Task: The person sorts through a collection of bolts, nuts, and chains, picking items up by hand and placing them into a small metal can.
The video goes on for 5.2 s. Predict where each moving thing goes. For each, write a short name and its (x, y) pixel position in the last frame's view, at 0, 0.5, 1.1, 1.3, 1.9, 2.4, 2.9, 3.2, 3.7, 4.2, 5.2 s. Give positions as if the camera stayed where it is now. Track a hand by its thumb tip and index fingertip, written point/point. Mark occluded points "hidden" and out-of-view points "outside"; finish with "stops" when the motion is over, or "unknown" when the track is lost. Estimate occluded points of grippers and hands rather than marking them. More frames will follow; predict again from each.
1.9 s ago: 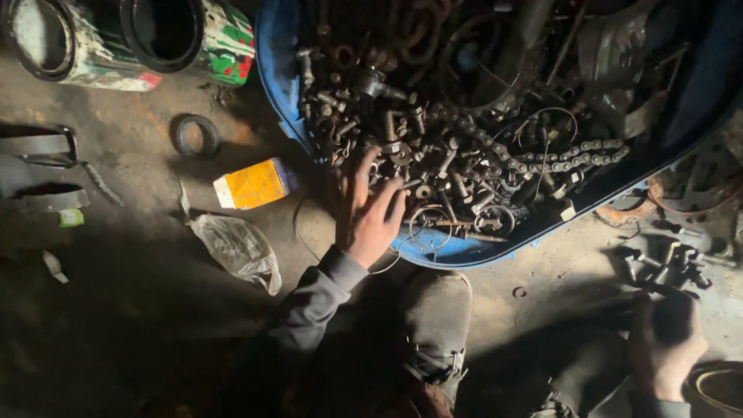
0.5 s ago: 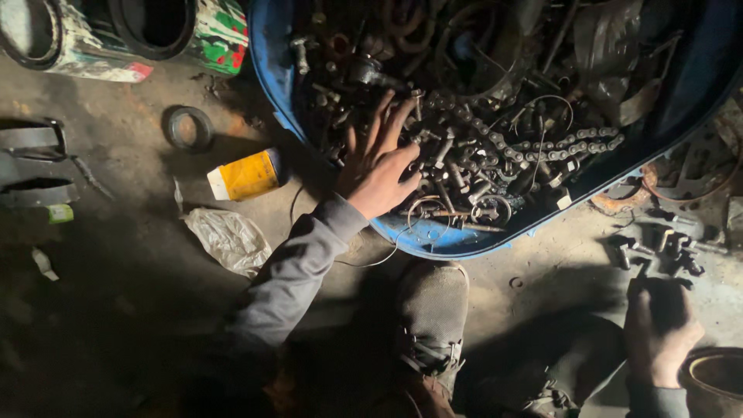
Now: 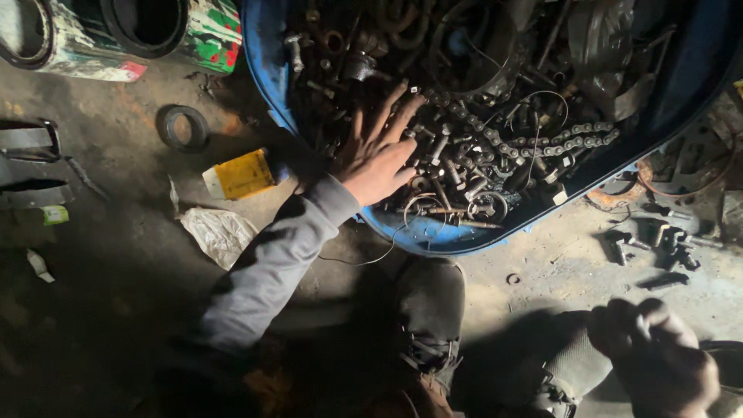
dark threaded bolt: (642, 327) (605, 320) (523, 314) (533, 312) (532, 305) (583, 282) (564, 274) (568, 280) (577, 281) (566, 281) (562, 284)
small hex nut: hidden hidden (509, 301) (511, 303) (517, 300) (452, 223) hidden hidden hidden hidden hidden
left hand: (414, 177)/(402, 160) (415, 186)/(404, 168) (513, 335)/(521, 312) (515, 331)/(526, 301) (523, 323)/(533, 290) (460, 235)/(457, 205) (412, 146)/(398, 104) (405, 192)/(391, 176) (386, 183)/(376, 148) (413, 167)/(374, 131) (395, 180)/(355, 149)
right hand: (682, 348)/(644, 330) (647, 340)/(614, 332) (561, 332)/(542, 320) (568, 325)/(550, 308) (553, 314)/(537, 302) (622, 294)/(594, 291) (592, 288)/(578, 285) (597, 291)/(582, 286) (606, 293)/(591, 286) (596, 294)/(584, 288) (586, 297)/(577, 295)

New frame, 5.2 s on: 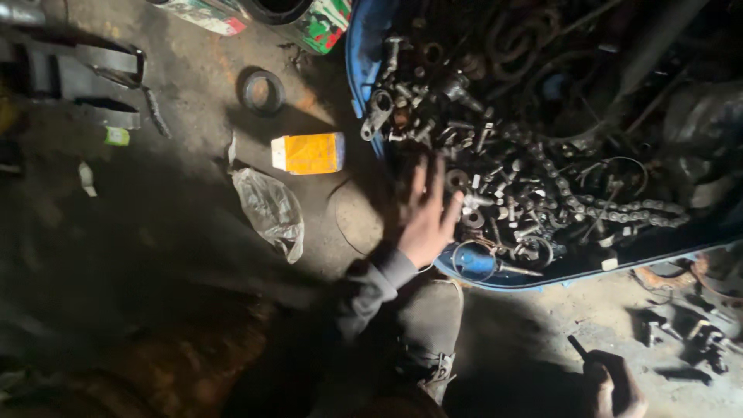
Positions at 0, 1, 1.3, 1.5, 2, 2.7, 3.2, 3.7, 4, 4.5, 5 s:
left hand: (462, 198)/(432, 155) (437, 180)/(421, 143) (432, 179)/(418, 142) (435, 172)/(430, 159) (443, 212)/(424, 171) (392, 109)/(374, 99) (373, 90)/(394, 53) (362, 71)/(373, 38) (376, 72)/(388, 56) (388, 127)/(391, 110) (374, 56)/(385, 50)

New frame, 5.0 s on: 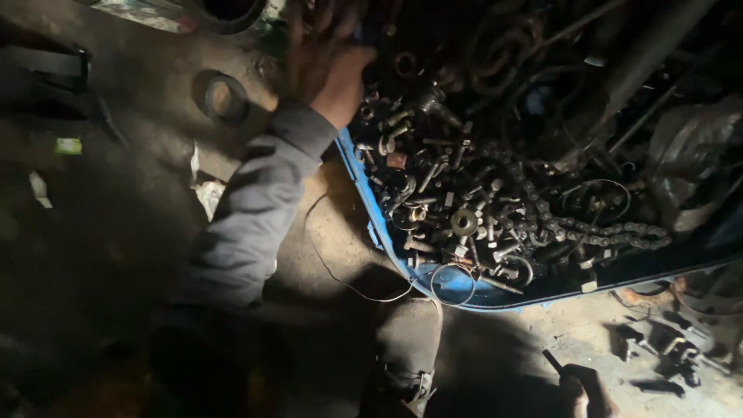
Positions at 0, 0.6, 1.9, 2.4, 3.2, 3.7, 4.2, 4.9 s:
dark threaded bolt: (554, 362) (540, 366) (576, 365) (560, 359) (555, 360) (548, 354) (555, 362) (554, 361)
left hand: (359, 59)/(370, 53) (402, 41)/outside (489, 88)/(491, 61) (436, 140)/(442, 126) (433, 182)/(429, 176) (469, 144)/(460, 118) (495, 198)/(488, 177) (455, 241)/(460, 210)
right hand: (577, 381)/(569, 372) (555, 378)/(550, 370) (576, 377)/(567, 372) (582, 380)/(570, 373) (577, 378)/(568, 371) (571, 374)/(565, 366) (574, 379)/(568, 371) (574, 382)/(568, 371)

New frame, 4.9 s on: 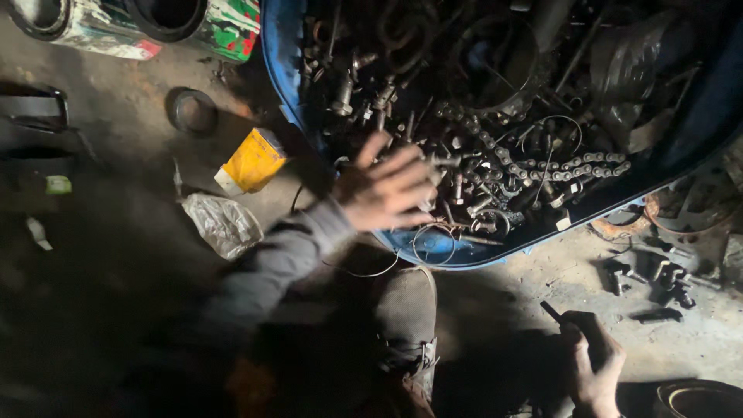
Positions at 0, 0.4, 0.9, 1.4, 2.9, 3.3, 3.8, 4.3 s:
left hand: (423, 217)/(421, 186) (439, 219)/(450, 181) (363, 227)/(384, 189) (377, 191)/(378, 169) (398, 189)/(400, 180) (394, 173)/(393, 161) (474, 195)/(463, 167) (489, 202)/(473, 160)

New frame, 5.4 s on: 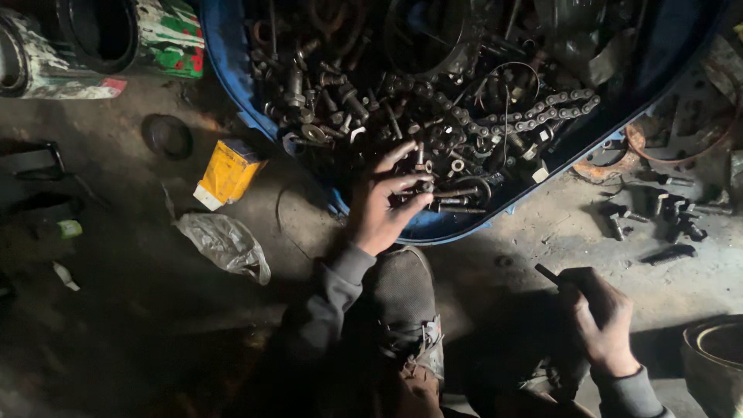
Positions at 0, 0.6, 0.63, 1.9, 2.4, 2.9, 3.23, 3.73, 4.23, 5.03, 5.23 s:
dark threaded bolt: (548, 275) (545, 275) (545, 276) (550, 281) (547, 277) (549, 279) (547, 288) hidden hidden (571, 292) (574, 292)
small steel nut: hidden hidden hidden hidden (470, 190) (477, 236) (530, 269) hidden hidden (462, 194) (461, 194)
left hand: (430, 200)/(429, 181) (449, 220)/(464, 190) (448, 224)/(464, 191) (424, 186)/(400, 175) (472, 198)/(468, 192) (491, 241)/(489, 238) (535, 284)/(536, 267) (536, 254)/(535, 241) (575, 180)/(564, 168) (465, 202)/(465, 186) (463, 202)/(464, 185)
right hand: (570, 288)/(564, 279) (567, 288)/(561, 281) (567, 289)/(561, 281) (572, 294)/(565, 286) (567, 290)/(561, 282) (577, 296)/(568, 284) (568, 299)/(554, 291) (582, 292)/(576, 269) (720, 349)/(701, 315) (597, 308)/(583, 298) (600, 310)/(586, 298)

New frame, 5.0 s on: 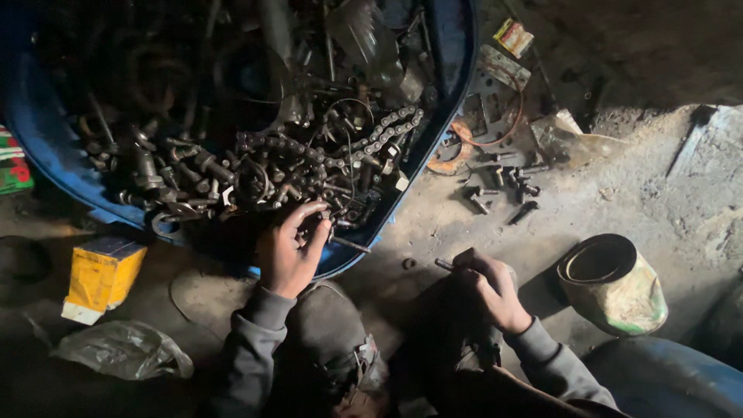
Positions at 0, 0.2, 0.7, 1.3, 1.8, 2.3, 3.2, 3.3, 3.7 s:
metal roller chain: (337, 159) (337, 159) (337, 159) (375, 147) (215, 176) (143, 173) (134, 154) stops
crumpled clear plastic bag: (123, 351) (123, 351) (123, 351) (123, 351) (52, 373) (69, 411) stops
grey metal pipe: (279, 52) (279, 52) (279, 52) (279, 52) (279, 52) (246, 94) (268, 87) stops
left hand: (327, 221)/(325, 206) (327, 222)/(325, 206) (325, 226)/(320, 210) (357, 190)/(353, 147) (201, 239)/(187, 214) (98, 205)/(85, 180) (326, 207)/(337, 191) (286, 220)/(291, 204) (336, 195)/(328, 165)

